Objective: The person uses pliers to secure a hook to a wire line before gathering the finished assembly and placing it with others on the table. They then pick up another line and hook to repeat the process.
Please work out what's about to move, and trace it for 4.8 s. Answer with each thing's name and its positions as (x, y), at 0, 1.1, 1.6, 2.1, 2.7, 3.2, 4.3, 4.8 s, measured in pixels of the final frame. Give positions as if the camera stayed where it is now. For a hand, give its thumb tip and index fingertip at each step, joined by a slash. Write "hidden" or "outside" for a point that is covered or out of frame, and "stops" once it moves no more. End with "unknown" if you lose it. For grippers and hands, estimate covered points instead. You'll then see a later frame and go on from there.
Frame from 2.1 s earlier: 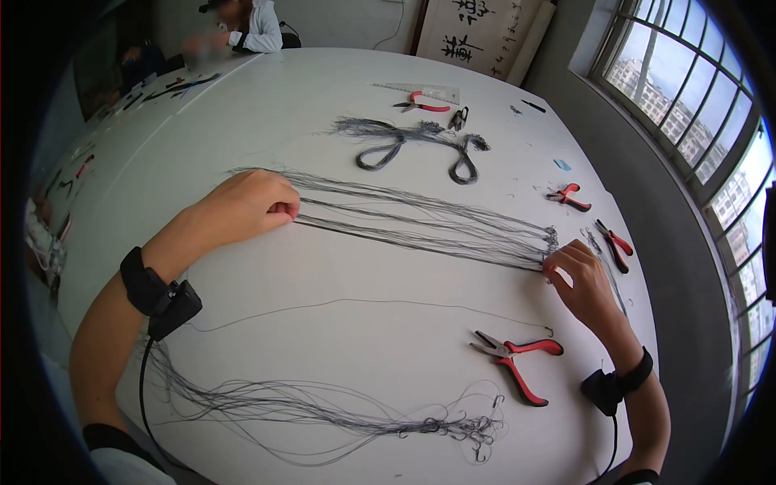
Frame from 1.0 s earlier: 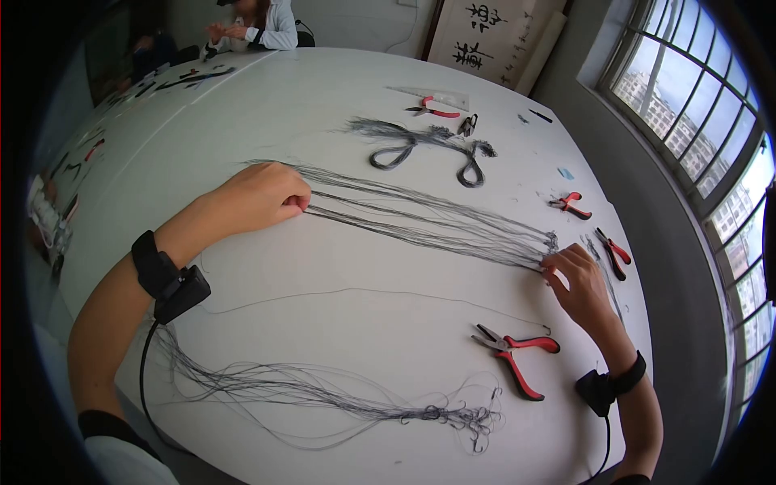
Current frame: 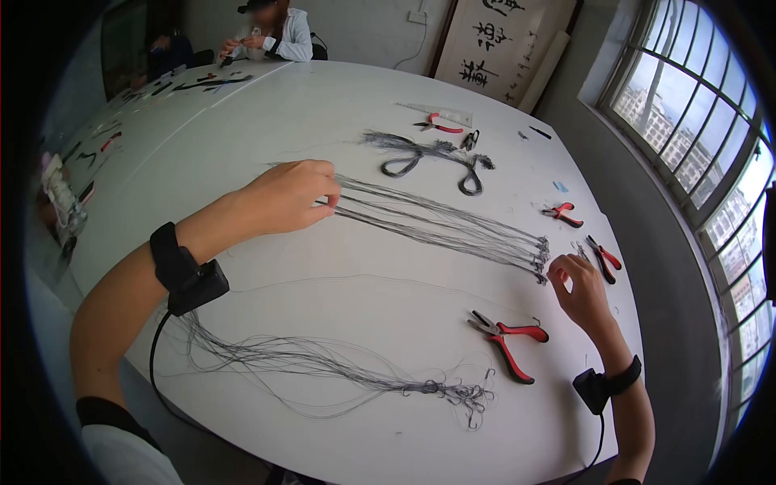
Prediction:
wire line with fishhook: hidden hidden hidden hidden (460, 366) (495, 363) (496, 352) (492, 366)
left hand: (326, 211)/(324, 208) (236, 275)/(239, 256) (439, 373)/(429, 359) (488, 380)/(485, 373) (406, 366)/(402, 357) (495, 355)/(496, 363) (479, 340)/(478, 349) (473, 371)/(466, 373)
right hand: (552, 276)/(555, 275) (533, 328)/(540, 322) (501, 355)/(528, 335) (511, 353)/(532, 336) (511, 358)/(515, 353) (504, 374)/(499, 367) (499, 363)/(492, 357) (501, 357)/(497, 360)

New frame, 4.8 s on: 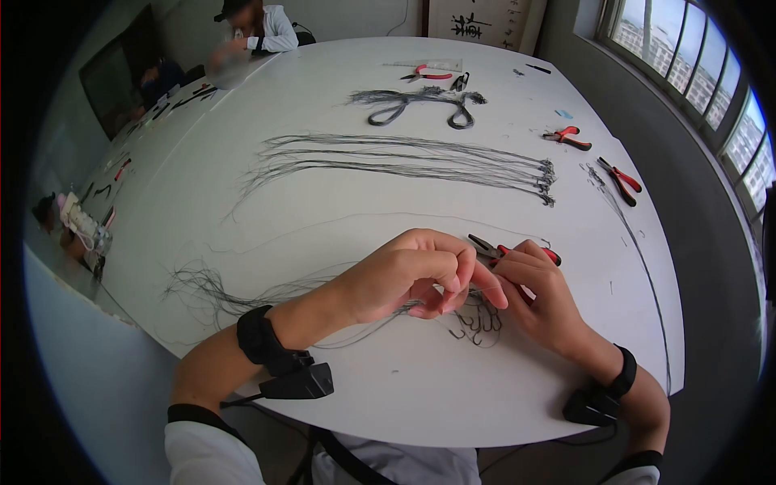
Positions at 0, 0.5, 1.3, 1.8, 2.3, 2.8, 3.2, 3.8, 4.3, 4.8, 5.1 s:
wire line with fishhook: (479, 285) (464, 275) (486, 275) (477, 290) (482, 286) (484, 278) (481, 271) (477, 280) (494, 268) (483, 283) (486, 286)
left hand: (447, 285)/(438, 288) (434, 268)/(425, 274) (473, 261)/(469, 267) (465, 292)/(464, 285) (469, 290)/(469, 287) (476, 280)/(477, 276) (471, 268)/(465, 286) (468, 239)/(478, 269) (473, 258)/(481, 295) (476, 259)/(486, 280) (477, 283)/(475, 301)
right hand: (496, 279)/(493, 283) (517, 273)/(501, 259) (489, 294)/(492, 286) (484, 297)/(488, 287) (490, 292)/(486, 284) (491, 282)/(489, 272) (493, 283)/(493, 275) (486, 314)/(484, 311) (513, 273)/(512, 275) (490, 300)/(486, 300) (492, 298)/(489, 300)

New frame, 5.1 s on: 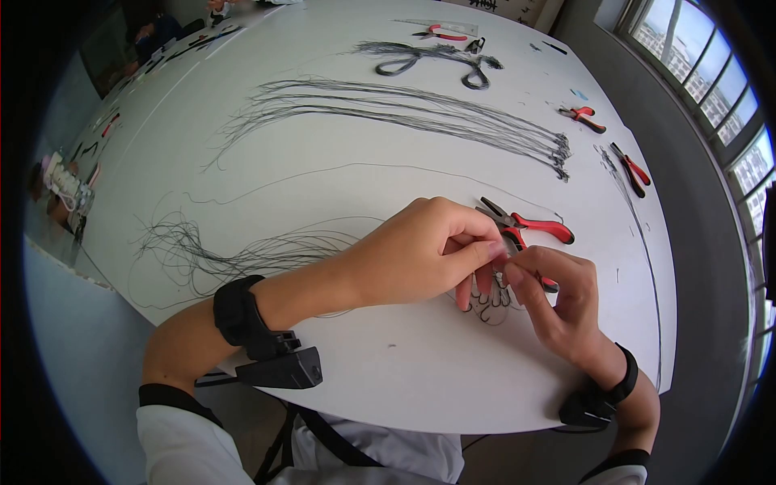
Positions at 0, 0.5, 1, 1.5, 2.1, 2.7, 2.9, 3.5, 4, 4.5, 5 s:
red and black long-nose pliers: (518, 230) (518, 230) (518, 230) (518, 230) (518, 230) (518, 230) (518, 230) (533, 220) (528, 228) (518, 234) (516, 236)
wire line with fishhook: (506, 257) (501, 259) (501, 260) (503, 263) (504, 251) (490, 237) (485, 229) (486, 230) (478, 210) stops
left hand: (498, 252)/(491, 272) (488, 262)/(489, 274) (490, 265)/(491, 273) (488, 266)/(491, 273) (496, 252)/(500, 261) (480, 243)/(481, 250) (474, 235)/(476, 245) (475, 235)/(478, 247) (465, 215)/(471, 224) stops
right hand: (512, 271)/(507, 273) (508, 266)/(504, 271) (511, 270)/(506, 270) (515, 268)/(502, 286) (518, 259)/(518, 248) (546, 226)/(554, 225) (542, 230)/(555, 229) (540, 241)/(550, 239) (526, 259)/(538, 246) (513, 260)/(530, 261) (516, 252)/(534, 269)

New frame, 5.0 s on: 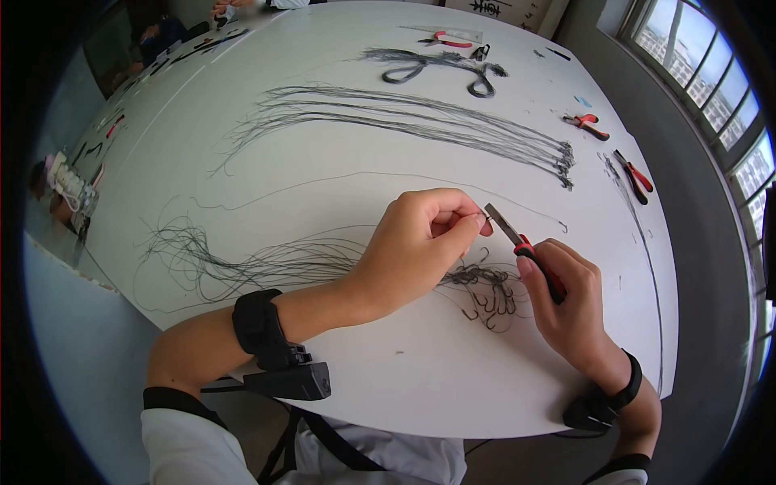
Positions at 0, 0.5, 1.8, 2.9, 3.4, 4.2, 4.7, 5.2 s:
wire line with fishhook: (486, 218) (488, 216) (489, 214) (514, 245) (411, 139) (385, 163) (382, 185) (383, 184)
left hand: (476, 223)/(484, 233) (481, 218)/(483, 237) (477, 210)/(478, 227) (510, 227)/(513, 232) (399, 69)/(407, 92) (219, 139)/(223, 146) (216, 163)/(223, 153) (424, 243)/(429, 237)
right hand: (522, 261)/(539, 277) (527, 255)/(539, 273) (525, 255)/(539, 252) (539, 261)/(542, 255) (593, 201)/(588, 213) (577, 215)/(576, 218) (575, 223)/(574, 223) (577, 213)/(578, 218)

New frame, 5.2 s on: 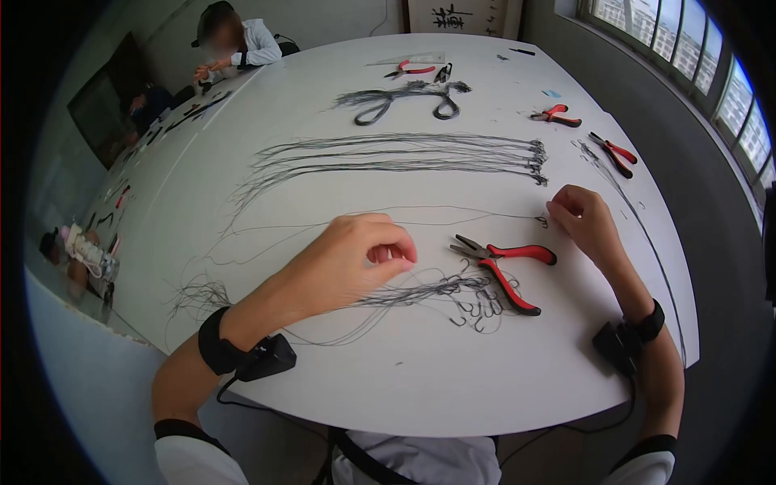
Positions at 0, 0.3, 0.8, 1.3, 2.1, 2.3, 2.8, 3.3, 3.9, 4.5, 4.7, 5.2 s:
wire line with fishhook: hidden hidden (469, 307) (486, 273) (489, 245) (477, 241) (479, 262) (492, 262) (481, 279) (482, 282) (483, 282) (483, 276)
left hand: (400, 265)/(404, 259) (451, 315)/(449, 311) (460, 309)/(459, 302) (481, 268)/(485, 274) (456, 225)/(467, 260) (445, 212)/(440, 259) (461, 245)/(475, 269) (476, 269)/(483, 303) (470, 261)/(486, 268) (474, 280)/(482, 294) (475, 282)/(480, 296) (474, 278)/(483, 288)
right hand: (552, 206)/(556, 210) (551, 202)/(554, 209) (536, 203)/(539, 204) (502, 279)/(502, 267) (503, 275)/(508, 271) (498, 275)/(501, 271) (498, 287)/(495, 282) (513, 260)/(512, 259) (492, 294)/(490, 293) (494, 286)/(497, 282) (497, 282)/(495, 277) (502, 276)/(497, 268)

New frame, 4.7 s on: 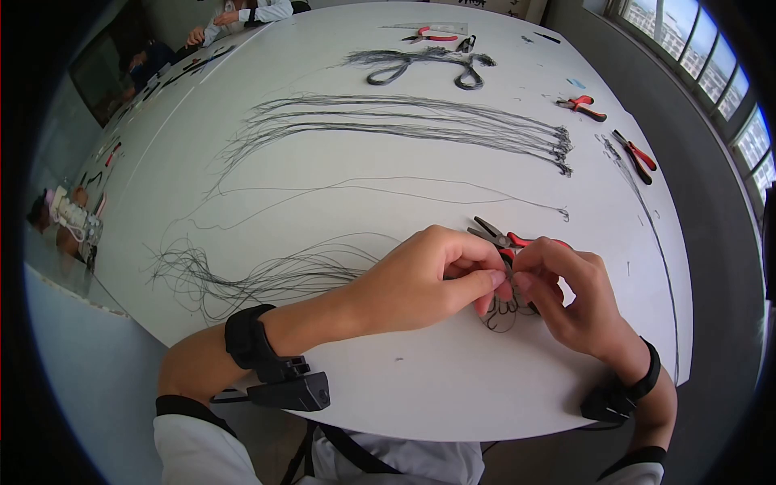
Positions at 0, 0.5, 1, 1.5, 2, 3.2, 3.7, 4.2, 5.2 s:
wire line with fishhook: (508, 278) (510, 272) (508, 278) (513, 286) (512, 283) (515, 276) (509, 280) (506, 277) (494, 257)
left hand: (501, 278)/(502, 294) (502, 274)/(508, 286) (501, 278)/(505, 291) (500, 291)/(504, 303) (497, 289)/(502, 295) (508, 274)/(513, 293) (498, 282)/(500, 292) (498, 279)/(503, 290) (480, 265)/(482, 274)
right hand: (522, 280)/(522, 274) (528, 273)/(527, 265) (521, 280)/(524, 281) (525, 291)/(523, 304) (528, 291)/(530, 288) (532, 281)/(528, 277) (524, 290)/(524, 287) (521, 280)/(520, 270) (514, 264)/(510, 258)

